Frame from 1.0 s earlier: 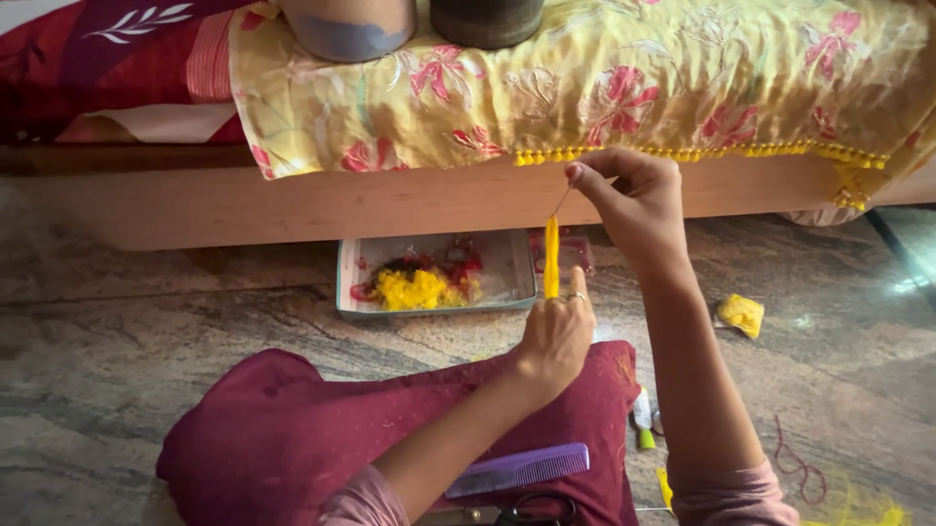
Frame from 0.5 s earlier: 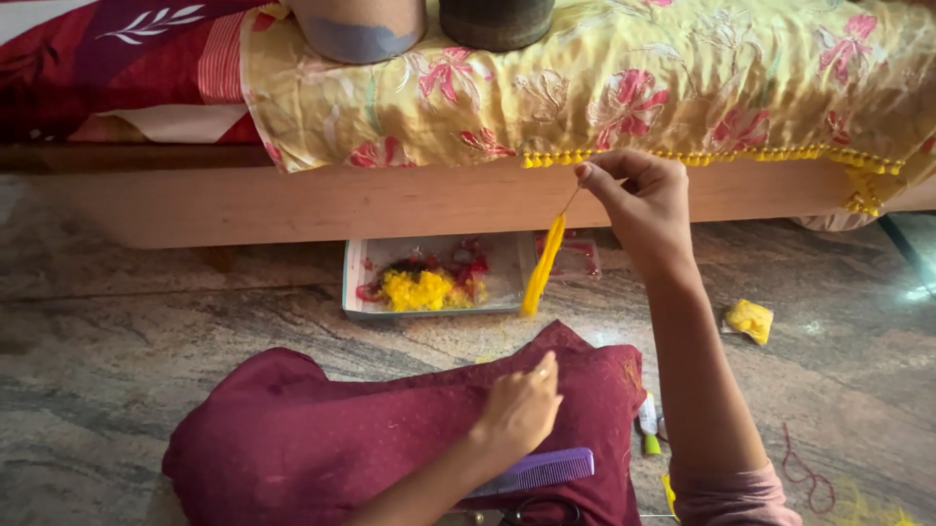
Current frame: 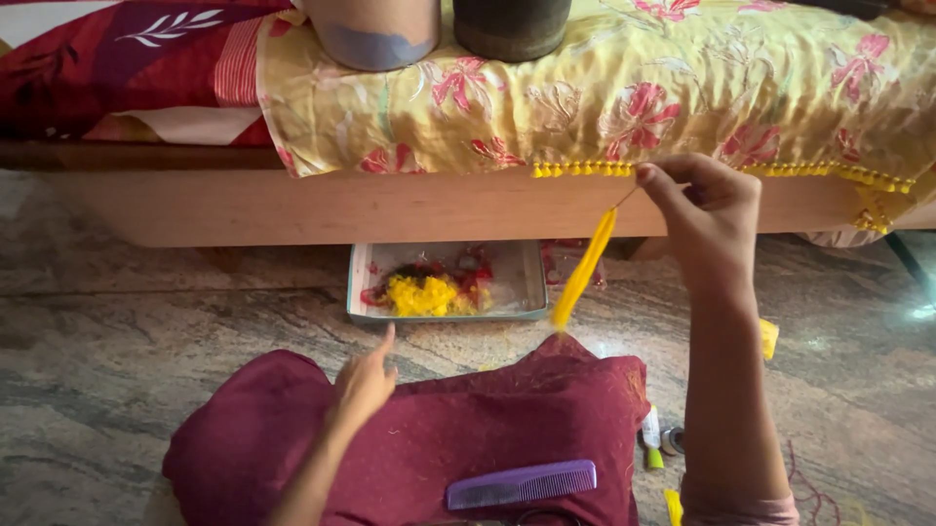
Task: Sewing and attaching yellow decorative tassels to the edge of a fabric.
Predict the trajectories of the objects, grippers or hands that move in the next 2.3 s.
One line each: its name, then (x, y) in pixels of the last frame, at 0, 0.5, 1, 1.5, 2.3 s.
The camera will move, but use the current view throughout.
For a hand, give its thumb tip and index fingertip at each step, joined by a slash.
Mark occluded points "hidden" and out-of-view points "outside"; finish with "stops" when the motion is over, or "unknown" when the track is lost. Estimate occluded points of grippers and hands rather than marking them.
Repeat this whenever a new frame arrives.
yellow thread bundle on a needle: (585, 269) (592, 301) (544, 296) (523, 272) (520, 265)
left hand: (394, 366)/(391, 332) (475, 185)/(475, 181) (505, 182)/(501, 179) stops
right hand: (642, 173)/(641, 168) (613, 219)/(612, 191) (530, 229)/(528, 226) (527, 211)/(526, 207) (529, 201)/(530, 195)

